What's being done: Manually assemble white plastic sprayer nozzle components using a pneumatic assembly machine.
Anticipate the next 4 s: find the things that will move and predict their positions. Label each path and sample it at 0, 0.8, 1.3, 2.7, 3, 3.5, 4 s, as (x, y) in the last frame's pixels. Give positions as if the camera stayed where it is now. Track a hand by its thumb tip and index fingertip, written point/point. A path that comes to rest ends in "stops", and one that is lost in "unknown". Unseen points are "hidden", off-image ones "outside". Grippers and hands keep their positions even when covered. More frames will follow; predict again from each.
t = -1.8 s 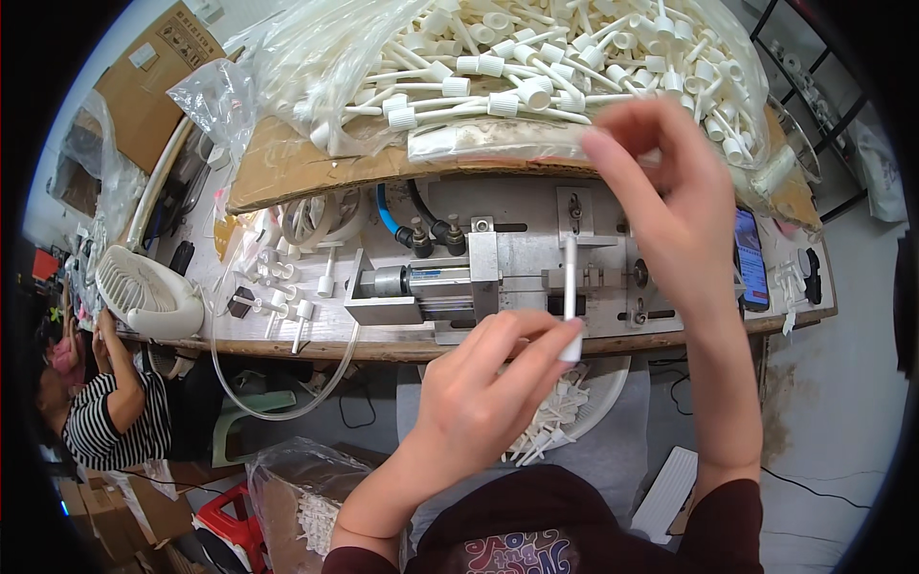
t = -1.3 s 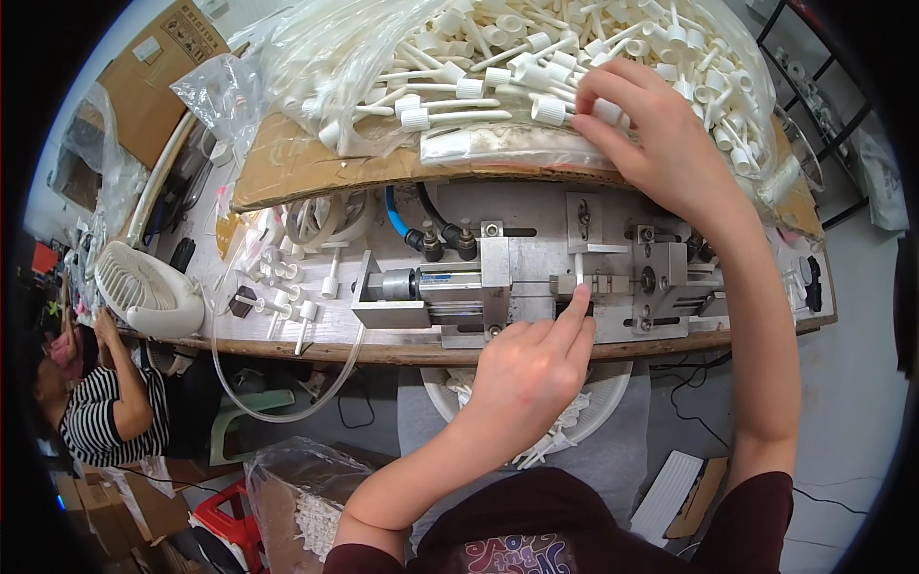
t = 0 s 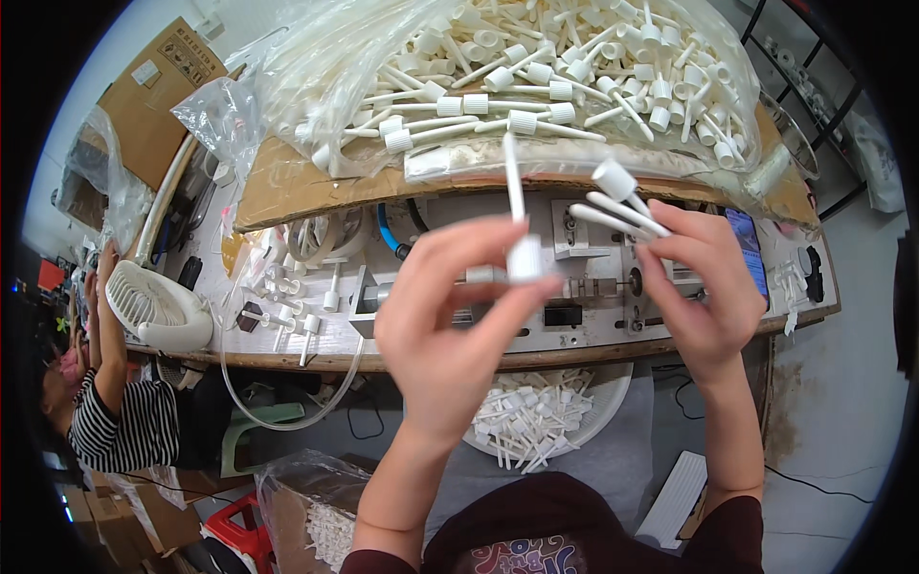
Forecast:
white plastic nozzle: (518, 212) (567, 283) (561, 325) hidden hidden hidden hidden
bunch of white plastic nozzles: (620, 208) (644, 309) (622, 322) (689, 302) (698, 283) (642, 319) (567, 283)
white plastic nozzle: hidden hidden hidden (564, 317) (567, 284) (565, 291) hidden
left hand: (545, 282)/(518, 218) (571, 359)/(576, 322) (585, 393)/(596, 358) (574, 378)/(572, 343) (576, 356)/(575, 328) (563, 330)/(561, 295) (412, 141)/(398, 127)
right hand: (647, 250)/(659, 242) (647, 352)/(666, 335) (631, 360)/(637, 345) (681, 348)/(692, 324) (698, 341)/(709, 284) (624, 374)/(648, 341) (572, 355)/(575, 334)

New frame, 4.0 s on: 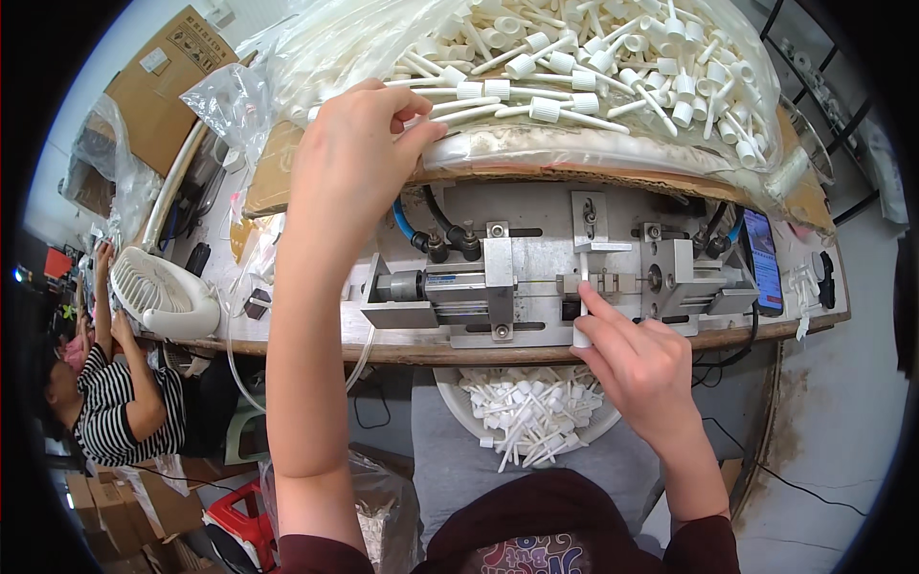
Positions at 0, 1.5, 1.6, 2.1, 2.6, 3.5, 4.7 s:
white plastic nozzle: (442, 119) (584, 274) (586, 274) (584, 309) hidden hidden hidden
bunch of white plastic nozzles: hidden (687, 104) (700, 162) (658, 326) (668, 353) (700, 340) (684, 325)
white plastic nozzle: hidden hidden hidden (615, 331) (584, 278) hidden hidden
left hand: (427, 125)/(413, 111) (579, 353)/(586, 321) (580, 352)/(588, 322) (598, 392)/(615, 352) (581, 353)/(588, 321) stops
right hand: (587, 352)/(591, 330) (658, 100)/(663, 103) (681, 155)/(681, 160) (637, 323)/(627, 323) (637, 361)/(641, 351) (681, 337)/(687, 323) (681, 373)/(694, 324)

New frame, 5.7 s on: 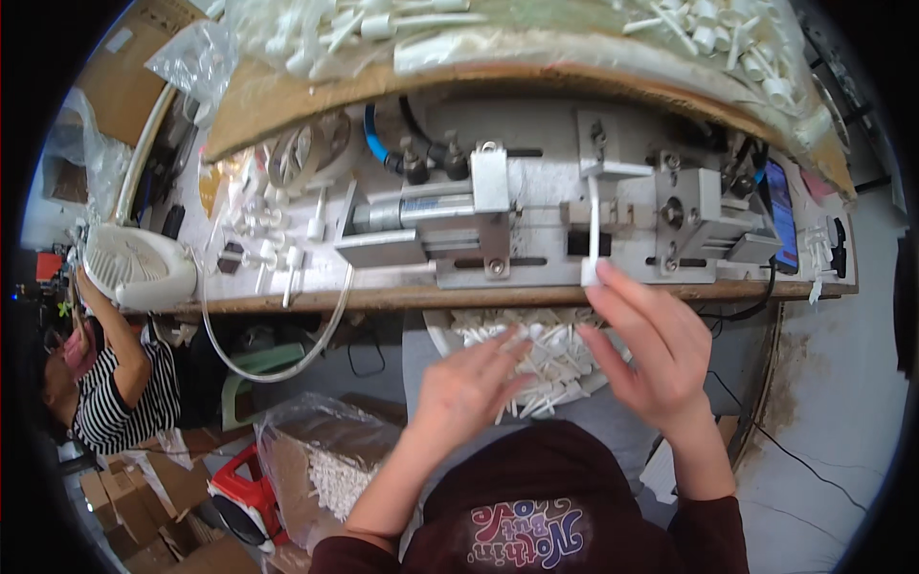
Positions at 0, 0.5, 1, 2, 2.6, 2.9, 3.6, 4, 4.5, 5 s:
bunch of white plastic nozzles: hidden hidden hidden hidden outside (601, 68) (716, 279) (693, 300) (657, 297) (635, 294)
white plastic nozzle: hidden hidden hidden hidden hidden hidden (594, 223) (593, 210) (602, 246) hidden
white plastic nozzle: hidden hidden hidden hidden hidden hidden hidden hidden (590, 295) (600, 385)
left hand: (526, 378)/(526, 343) (444, 316)/(431, 310) (454, 346)/(419, 315) (532, 397)/(539, 369) (534, 344)/(551, 322) (471, 141)/(502, 102) (585, 305)/(596, 274) (588, 295)/(597, 261) (578, 282)/(600, 281) (607, 355)/(627, 317)
right hand: (594, 325)/(592, 292) (518, 403)/(490, 373) (522, 329)/(513, 291) (423, 22)/outside (555, 14)/(570, 5) (651, 124)/(656, 82) (708, 280)/(681, 263) (662, 317)/(674, 276) (629, 321)/(644, 310) (665, 283)/(609, 256)

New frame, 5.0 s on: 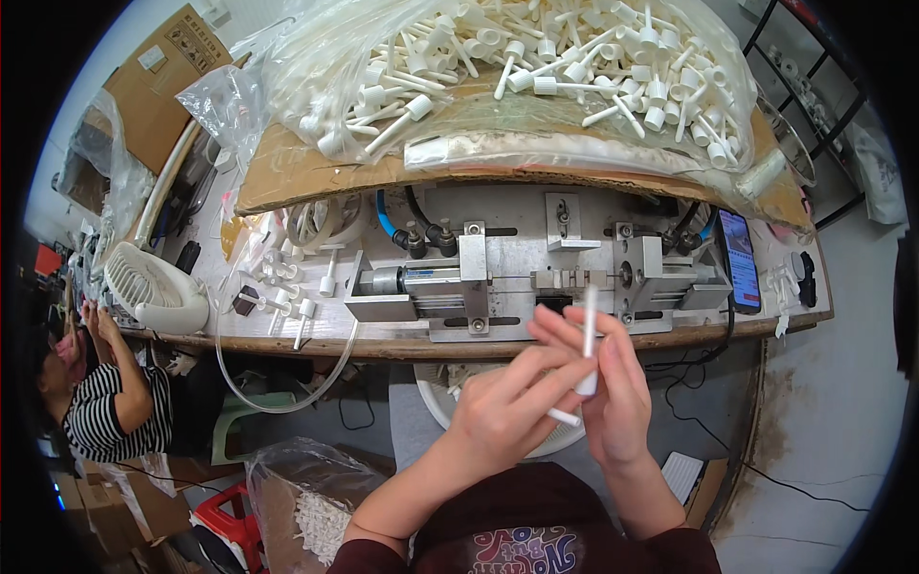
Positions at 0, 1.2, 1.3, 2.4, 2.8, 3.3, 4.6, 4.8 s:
white plastic nozzle: (563, 418) (776, 304) (787, 307) hidden hidden hidden hidden hidden
white plastic nozzle: hidden hidden hidden (548, 70) (540, 179) (556, 278) hidden hidden
bunch of white plastic nozzles: hidden hidden hidden hidden (574, 91) (651, 119) (629, 333) (621, 330)
left hand: (569, 394)/(582, 360) (589, 420)/(604, 346) (580, 427)/(597, 362) (536, 109)/(544, 83) (539, 245)/(546, 195) (551, 352)/(558, 321) (556, 348)/(563, 316) (565, 364)/(571, 324)
right hand: (612, 330)/(567, 312) (777, 322)/(777, 317) (793, 303)/(794, 304) (607, 105)/(575, 82) (586, 114)/(578, 106) (665, 118)/(664, 109) (629, 333)/(628, 317) (622, 327)/(618, 317)

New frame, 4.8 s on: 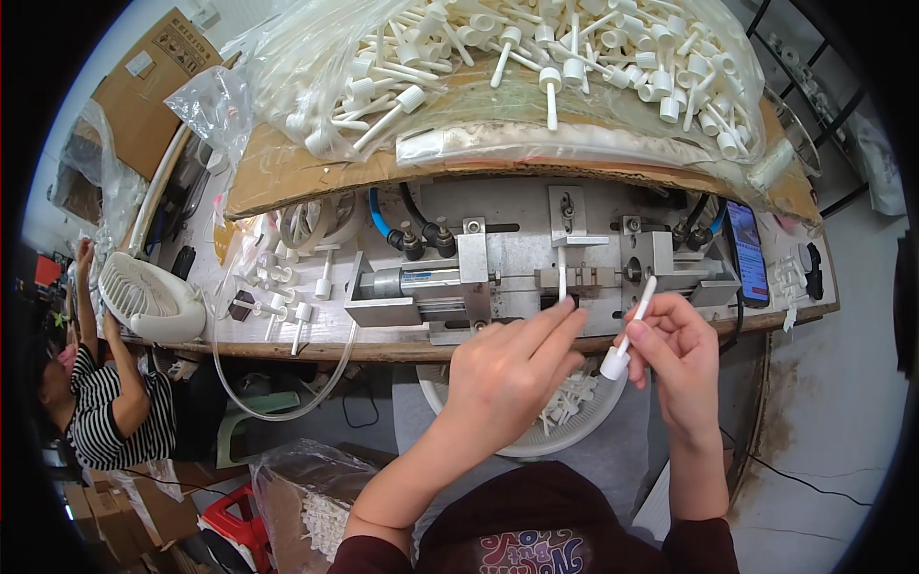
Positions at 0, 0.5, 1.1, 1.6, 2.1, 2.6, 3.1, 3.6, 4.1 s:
bunch of white plastic nozzles: (629, 330) (563, 282) (558, 266) hidden hidden hidden hidden hidden hidden
white plastic nozzle: (550, 95) (550, 95) (612, 175) (589, 320) (560, 269) hidden hidden hidden hidden
white plastic nozzle: (392, 115) (392, 115) (392, 115) (406, 100) (489, 155) (530, 270) (548, 328) (558, 332) (562, 286)
left hand: (571, 365)/(577, 325) (561, 357)/(565, 323) (567, 345)/(567, 315) (425, 110)/(389, 108) (487, 179)/(498, 122) (513, 340)/(528, 296) (527, 387)/(548, 357) (539, 390)/(559, 362) (555, 354)/(565, 324)
right hand: (630, 327)/(626, 317) (592, 104)/(582, 84) (635, 182)/(633, 170) (583, 378)/(597, 343) (569, 347)/(570, 326) (616, 87)/(602, 70) (551, 32)/(536, 24) (574, 82)/(542, 64) (554, 94)/(539, 71)

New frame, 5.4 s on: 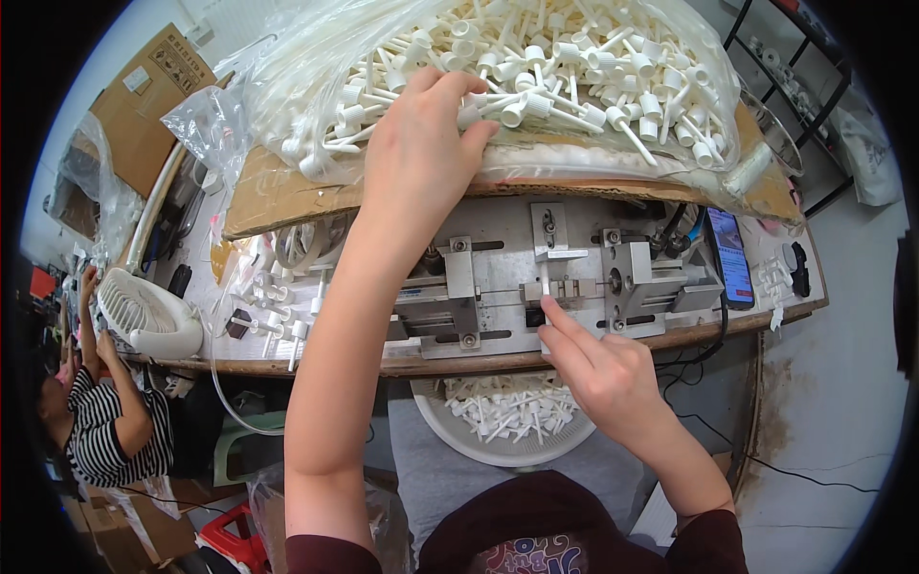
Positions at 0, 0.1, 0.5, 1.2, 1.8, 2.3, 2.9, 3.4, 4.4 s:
white plastic nozzle: (546, 286) (546, 283) (547, 307) hidden hidden hidden hidden hidden hidden
white plastic nozzle: (484, 109) (487, 114) (478, 183) (541, 278) (547, 289) (546, 285) hidden hidden hidden
bunch of white plastic nozzles: hidden hidden (533, 116) (500, 116) (625, 107) (661, 216) (633, 326) (657, 365) (627, 354)
white plastic nozzle: hidden hidden hidden hidden hidden hidden (578, 396) (546, 284) hidden
left hand: (486, 123)/(477, 98) (489, 126)/(480, 106) (494, 220)/(487, 191) (537, 354)/(546, 323) (547, 362)/(555, 333) (549, 360)/(554, 325) (556, 432)/(572, 390) (548, 358)/(553, 327) (546, 356)/(553, 325)
right hand: (564, 360)/(557, 336) (563, 356)/(557, 334) (563, 334)/(567, 310) (532, 123)/(512, 107) (596, 119)/(612, 97) (660, 228)/(654, 204) (634, 338)/(617, 330) (622, 360)/(645, 344) (610, 360)/(616, 335)

